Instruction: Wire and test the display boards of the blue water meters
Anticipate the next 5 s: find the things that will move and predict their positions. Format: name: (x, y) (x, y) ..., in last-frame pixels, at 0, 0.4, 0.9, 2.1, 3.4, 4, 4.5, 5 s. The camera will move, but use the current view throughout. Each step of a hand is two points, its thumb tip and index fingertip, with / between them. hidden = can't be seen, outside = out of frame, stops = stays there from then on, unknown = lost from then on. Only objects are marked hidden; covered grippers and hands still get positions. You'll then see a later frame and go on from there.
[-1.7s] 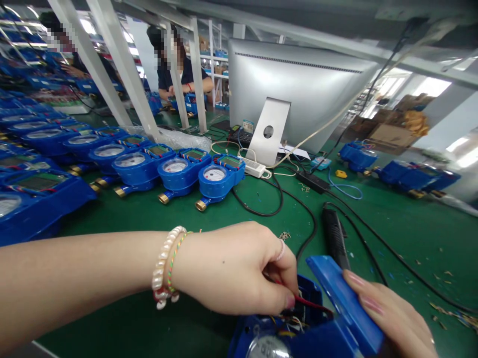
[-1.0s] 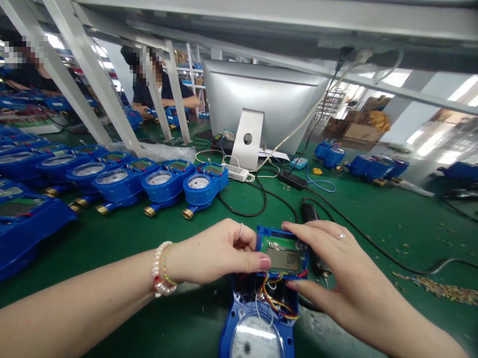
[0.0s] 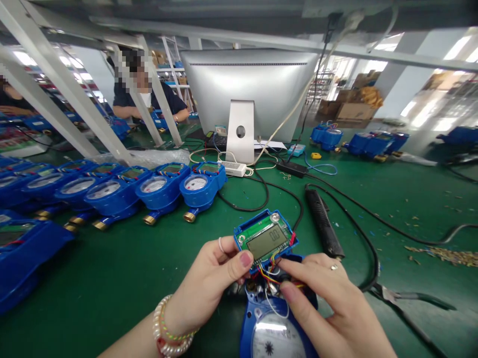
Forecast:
LCD display board in blue tray: (264, 240) (265, 241) (264, 241) (264, 240) (292, 269) (293, 276) (296, 281) (296, 281)
left hand: (254, 254)/(261, 251) (254, 255)/(252, 262) (253, 254)/(255, 258) (254, 255)/(259, 258) (278, 290)/(255, 224) (295, 323)/(283, 247) (296, 326)/(282, 248) (293, 322)/(281, 248)
right hand: (290, 286)/(280, 274) (278, 304)/(279, 305) (289, 272)/(293, 280) (273, 280)/(270, 286) (283, 281)/(285, 237) (314, 313)/(314, 248) (317, 304)/(316, 275) (312, 307)/(315, 275)

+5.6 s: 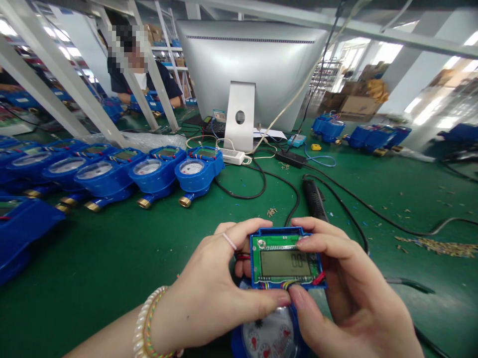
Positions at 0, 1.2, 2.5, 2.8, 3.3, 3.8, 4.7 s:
LCD display board in blue tray: (286, 260) (281, 257) (283, 257) (282, 259) (283, 258) (282, 257) (274, 238)
left hand: (288, 299)/(273, 225) (290, 300)/(285, 235) (286, 297)/(283, 238) (287, 298)/(287, 240) (289, 304)/(283, 240) (288, 300)/(281, 237) (280, 262)/(269, 223)
right hand: (300, 281)/(305, 250) (302, 288)/(289, 289) (304, 292)/(291, 291) (300, 286)/(288, 287) (301, 291)/(289, 290) (298, 288)/(287, 287) (310, 279)/(304, 278)

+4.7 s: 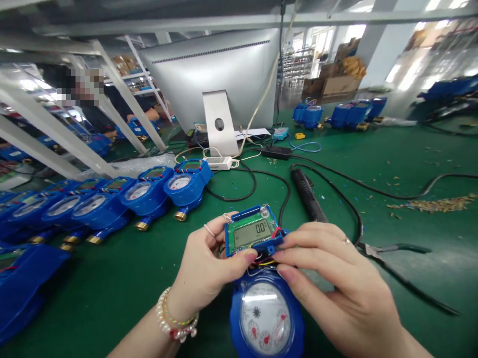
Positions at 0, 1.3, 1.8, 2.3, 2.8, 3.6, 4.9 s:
LCD display board in blue tray: (252, 232) (252, 233) (257, 235) (259, 238) (256, 234) (254, 229) (256, 241)
left hand: (261, 252)/(250, 219) (254, 250)/(246, 220) (257, 252)/(251, 221) (265, 271)/(255, 220) (264, 260)/(253, 219) (260, 250)/(249, 212) (264, 269)/(253, 215)
right hand: (288, 262)/(279, 262) (256, 262)/(264, 281) (252, 263)/(261, 282) (255, 262)/(253, 257) (256, 262)/(259, 273) (279, 252)/(277, 257) (270, 257)/(271, 258)

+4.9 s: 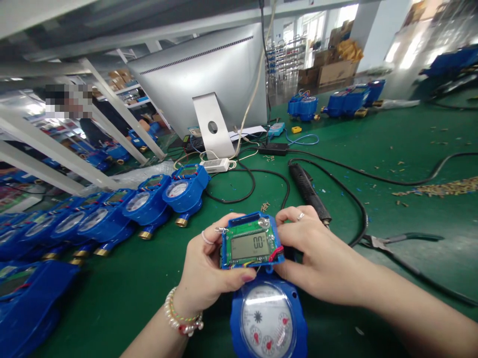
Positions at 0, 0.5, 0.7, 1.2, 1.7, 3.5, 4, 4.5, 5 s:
LCD display board in blue tray: (251, 244) (257, 248) (260, 254) (264, 262) (267, 264) (267, 253) (269, 251) (275, 257) (280, 258)
left hand: (258, 273)/(245, 218) (263, 279)/(247, 221) (263, 289)/(248, 224) (270, 298)/(256, 231) (267, 298)/(259, 233) unknown
right hand: (267, 259)/(268, 260) (264, 263)/(271, 264) (267, 268)/(271, 267) (276, 259)/(277, 261) (288, 257)/(291, 266) (300, 252)/(284, 235) (294, 251)/(280, 235) (298, 246)/(285, 232) (302, 279)/(296, 224)

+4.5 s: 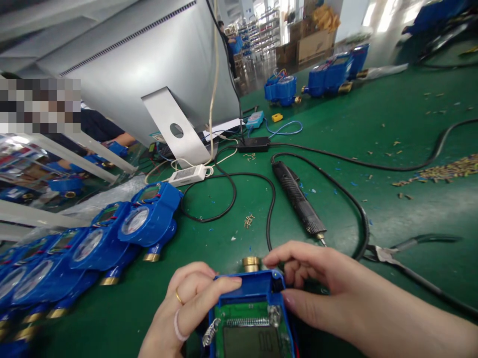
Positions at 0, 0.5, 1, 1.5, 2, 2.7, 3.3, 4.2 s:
LCD display board in blue tray: (250, 326) (254, 339) (249, 330) (237, 326) (238, 314) (235, 324) (237, 316) (247, 335)
left hand: (251, 354)/(239, 282) outside/(237, 285) outside/(234, 277) outside/(232, 268) outside/(231, 278) outside/(226, 293) outside/(227, 289) outside/(237, 290)
right hand: (283, 296)/(265, 276) outside/(267, 294) (282, 321)/(254, 283) outside/(220, 288) outside outside/(253, 348) (253, 339)/(245, 341) (276, 323)/(245, 326)

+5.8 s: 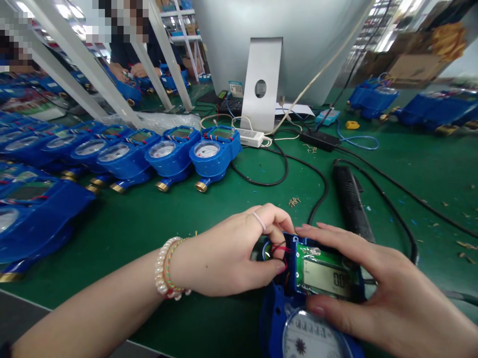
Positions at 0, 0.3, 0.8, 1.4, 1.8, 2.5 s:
left hand: (280, 266)/(294, 239) (281, 254)/(290, 246) (273, 266)/(298, 278) (269, 254)/(282, 259) (309, 297)/(309, 239) (309, 292)/(315, 245)
right hand: (311, 288)/(299, 235) (311, 287)/(299, 235) (316, 289)/(304, 233) (308, 283)/(299, 233) (307, 303)/(310, 232) (351, 310)/(328, 243)

